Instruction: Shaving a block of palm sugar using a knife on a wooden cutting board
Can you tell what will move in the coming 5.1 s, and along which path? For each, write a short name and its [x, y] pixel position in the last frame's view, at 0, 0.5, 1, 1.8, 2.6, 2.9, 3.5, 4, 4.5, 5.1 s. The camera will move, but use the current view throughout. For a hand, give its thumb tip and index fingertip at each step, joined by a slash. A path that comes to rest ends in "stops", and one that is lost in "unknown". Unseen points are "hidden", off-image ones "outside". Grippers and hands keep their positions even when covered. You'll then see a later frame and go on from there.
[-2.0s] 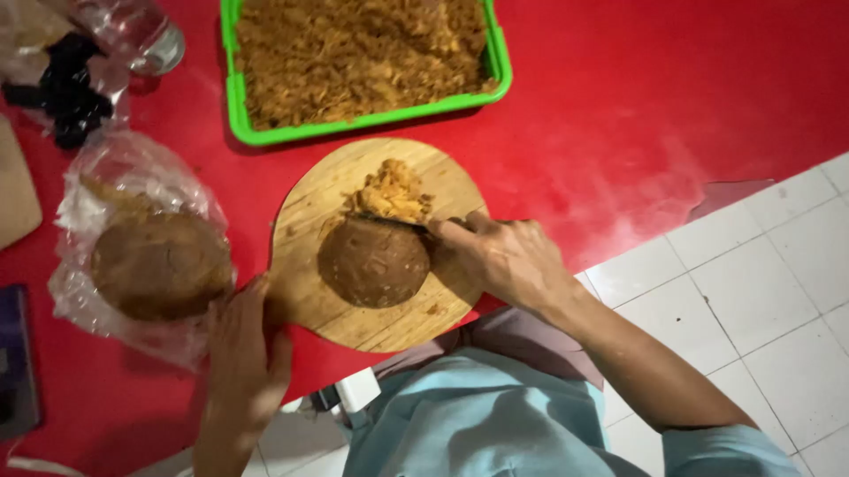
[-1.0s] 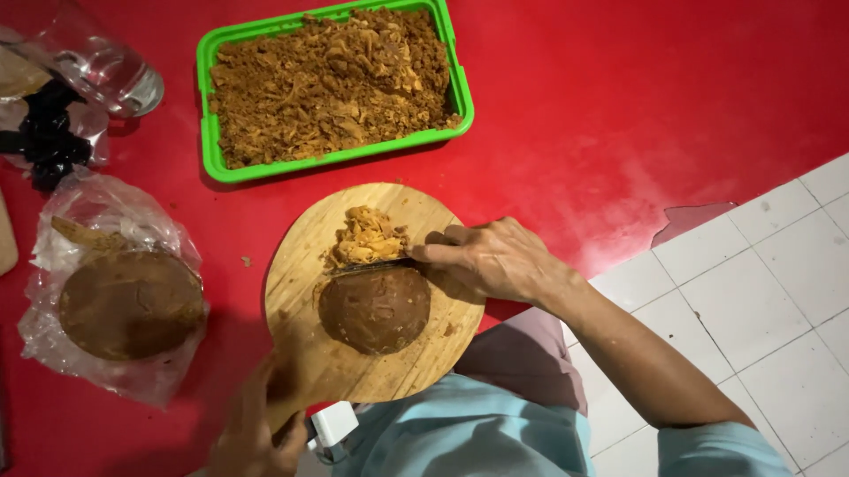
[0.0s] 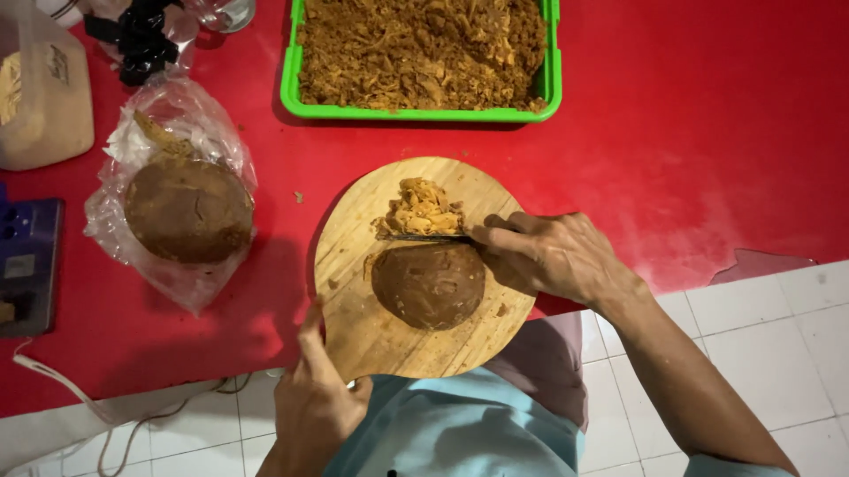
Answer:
round wooden cutting board: [424, 268] [404, 260] [368, 183] [352, 196] [366, 185] [405, 242] [430, 249] [433, 242] stops
black-handled knife: [454, 238] [443, 228] [444, 51] [459, 40] [458, 23] [452, 44] outside [500, 35] [433, 34] [511, 26]
cut half-dome block of palm sugar: [427, 285] [404, 282] [369, 199] [346, 208] [361, 198] [397, 255] [425, 259] [428, 256] stops
small pile of palm sugar shavings: [423, 209] [402, 191] [427, 27] [426, 45] hidden hidden hidden hidden hidden hidden
left hand: [354, 383]/[312, 297] [311, 385]/[256, 288] [285, 305]/[224, 200] [271, 316]/[213, 220] [268, 301]/[224, 198] [291, 339]/[273, 234] [308, 317]/[314, 225] [325, 302]/[316, 214] [323, 294]/[307, 216] [328, 273]/[320, 197]
right hand: [494, 256]/[471, 229] [499, 250]/[465, 224] [482, 50]/[464, 48] [484, 50]/[476, 31] [492, 36]/[476, 10] [469, 45]/[455, 29] outside [516, 45]/[511, 27] [477, 50]/[453, 32] [525, 53]/[531, 39]

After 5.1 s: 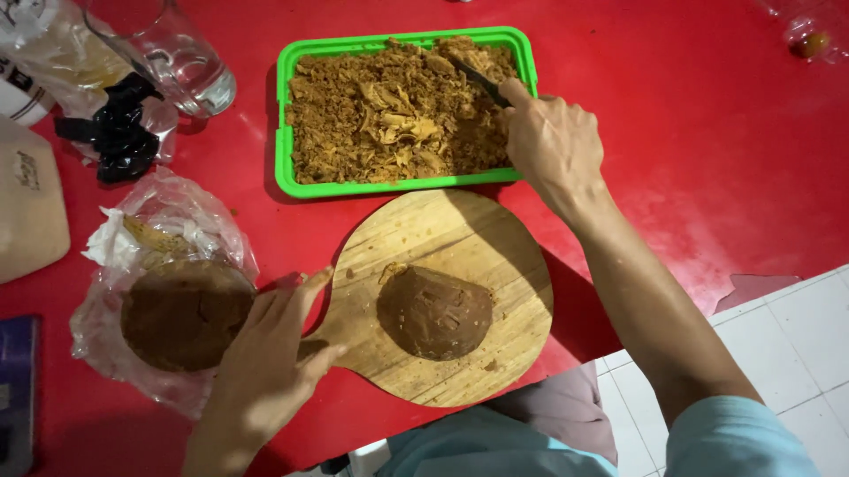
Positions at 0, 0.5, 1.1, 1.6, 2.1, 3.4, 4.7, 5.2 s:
black-handled knife: [491, 89] [525, 89] [512, 65] [454, 93] [422, 103] [375, 130] [500, 131] [512, 136]
left hand: [342, 350]/[324, 273] [360, 286]/[343, 226] [368, 240]/[343, 184] [367, 239]/[336, 181] [370, 242]/[334, 184] [365, 240]/[333, 181] [365, 238]/[333, 180] [367, 238]/[339, 183]
right hand: [507, 112]/[511, 99] [551, 109]/[545, 89] [530, 82]/[531, 59] [498, 108]/[480, 103] [466, 125]/[453, 116] [414, 145]/[398, 141] [519, 159]/[522, 123] [530, 161]/[542, 158]

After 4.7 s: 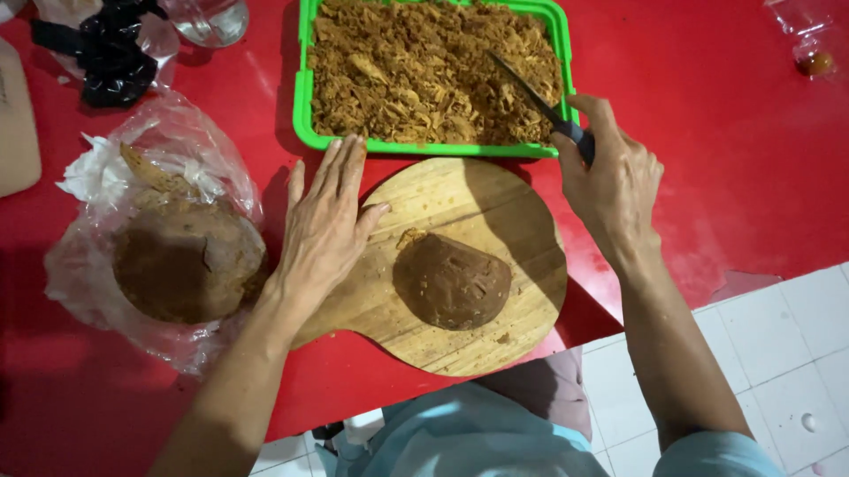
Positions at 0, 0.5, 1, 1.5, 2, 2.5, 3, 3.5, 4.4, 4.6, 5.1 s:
round wooden cutting board: [459, 266] [459, 266] [459, 266] [459, 266] [470, 281] [475, 289] [482, 301] [455, 195] [458, 186] stops
black-handled knife: [547, 110] [554, 117] [543, 137] [547, 141] [546, 160] [534, 168] [543, 128] [463, 87] [464, 87] [487, 114] [521, 84]
cut half-dome block of palm sugar: [452, 281] [452, 281] [452, 281] [452, 281] [468, 299] [478, 310] [489, 324] [460, 216] [463, 208] stops
left hand: [390, 207]/[363, 140] [390, 208]/[370, 144] [390, 252]/[373, 184] [347, 363]/[345, 288] [355, 374]/[362, 293] [402, 395]/[359, 297] [401, 422]/[349, 312] [394, 317]/[324, 221] [402, 304]/[323, 213] [404, 304]/[322, 210] [408, 305]/[332, 220]
right hand: [561, 142]/[572, 104] [569, 146]/[581, 144] [563, 161]/[559, 163] [568, 162]/[576, 175] [567, 181]/[574, 195] [557, 190]/[562, 199] [563, 163]/[574, 154] [471, 103]/[496, 100] [506, 111]/[502, 113] [512, 146]/[527, 145] [534, 119]/[555, 91]

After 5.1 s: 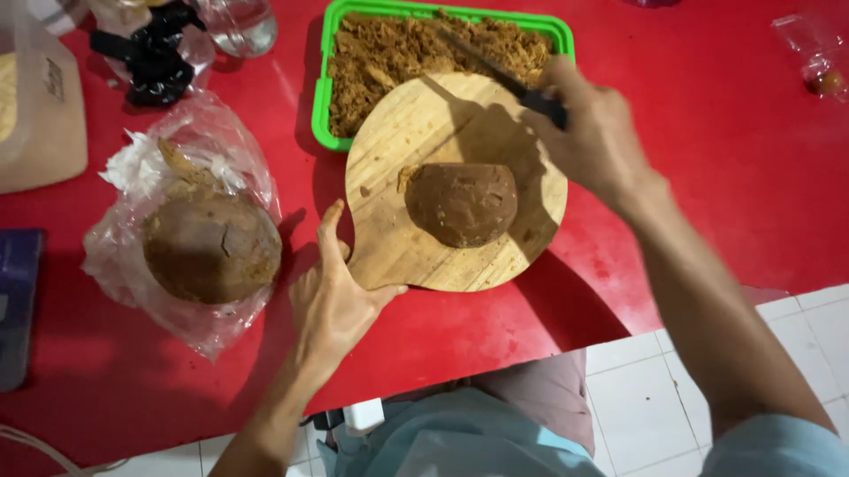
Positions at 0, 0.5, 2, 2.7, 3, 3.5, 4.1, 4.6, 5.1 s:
round wooden cutting board: [456, 183] [460, 185] [451, 184] [468, 262] [468, 252] [463, 264] [473, 256] stops
black-handled knife: [513, 86] [426, 89] hidden hidden [545, 94] [557, 111] [561, 142] [528, 158] [421, 179]
cut half-dome block of palm sugar: [462, 204] [462, 207] [449, 209] [467, 282] [475, 275] [468, 284] [473, 275] stops
left hand: [405, 292]/[336, 207] [408, 293]/[340, 216] [399, 302]/[324, 221] [400, 365]/[342, 274] [404, 367]/[350, 275] [404, 370]/[347, 278] [333, 289]/[315, 246] [299, 269]/[302, 223] [194, 355]/[186, 310]
right hand: [526, 119]/[544, 92] [459, 105]/[439, 87] unknown

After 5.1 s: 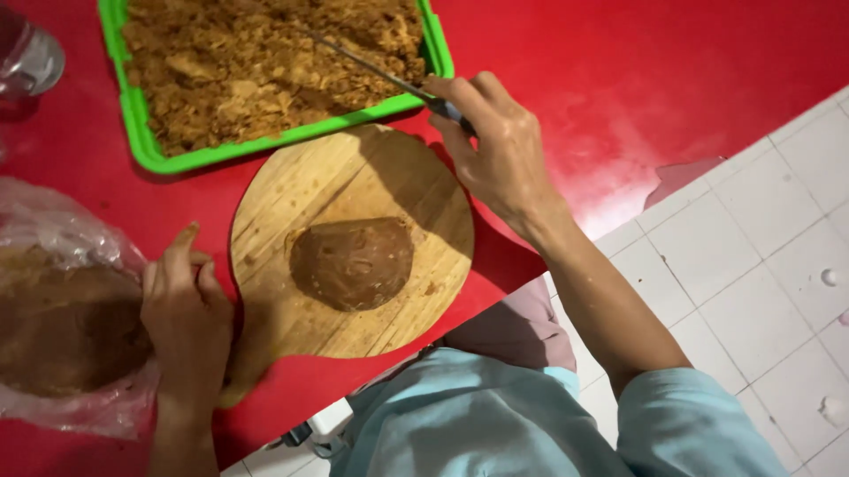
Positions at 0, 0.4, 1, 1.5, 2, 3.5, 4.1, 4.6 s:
black-handled knife: [414, 90] [373, 124] [553, 88] [569, 116] [564, 128] [561, 166] [529, 177] [510, 225]
cut half-dome block of palm sugar: [352, 262] [352, 262] [352, 262] [352, 262] [352, 262] [457, 192] [462, 194] [318, 101]
left hand: [205, 268]/[194, 227] [187, 291]/[176, 254] [301, 131]/[285, 95] [301, 129]/[302, 79] [307, 182]/[326, 120] [513, 251]/[457, 146] [500, 252]/[466, 175] [393, 186]/[312, 76]
right hand: [436, 114]/[433, 90] [393, 139]/[385, 112] [574, 120]/[575, 85] [584, 142]/[587, 117] [585, 159]/[584, 133] [579, 195]/[583, 166] [572, 209]/[551, 167] [554, 270]/[528, 219]

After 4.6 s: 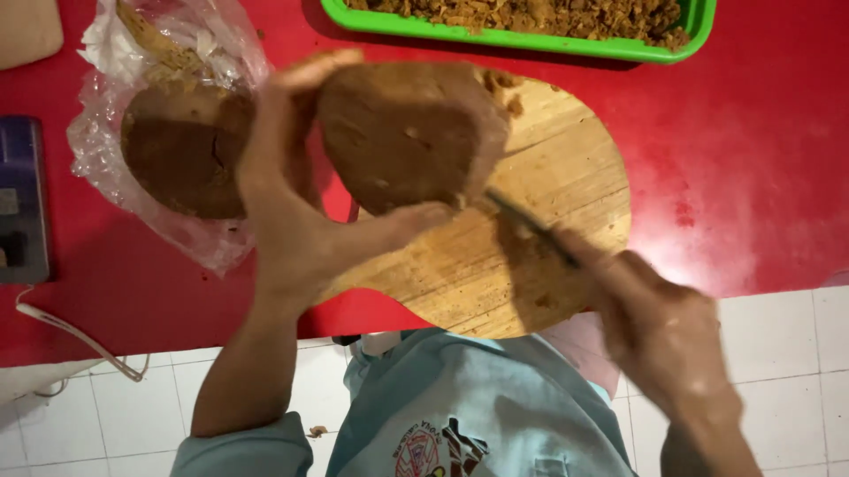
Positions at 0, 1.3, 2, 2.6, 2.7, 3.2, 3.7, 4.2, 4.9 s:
black-handled knife: [547, 236] [538, 218] [537, 203] [534, 202] [533, 190] [539, 213] [527, 196] [528, 198] [539, 201]
cut half-dome block of palm sugar: [411, 136] [488, 223] [493, 217] [491, 217] [497, 213] [487, 223] [493, 232] [472, 269] [469, 269]
left hand: [442, 207]/[348, 66] [486, 295]/[471, 172] [493, 307]/[498, 140] [499, 302]/[484, 140] [500, 298]/[487, 132] [497, 331]/[476, 156] [494, 283]/[480, 123] [498, 284]/[493, 138] [480, 309]/[487, 172]
right hand: [593, 287]/[570, 233] [602, 274]/[574, 231] [578, 255]/[558, 201] [599, 246]/[553, 197] [582, 243]/[553, 193] [606, 257]/[559, 213] [581, 239]/[551, 191] [569, 237]/[547, 196] [598, 246]/[560, 203]

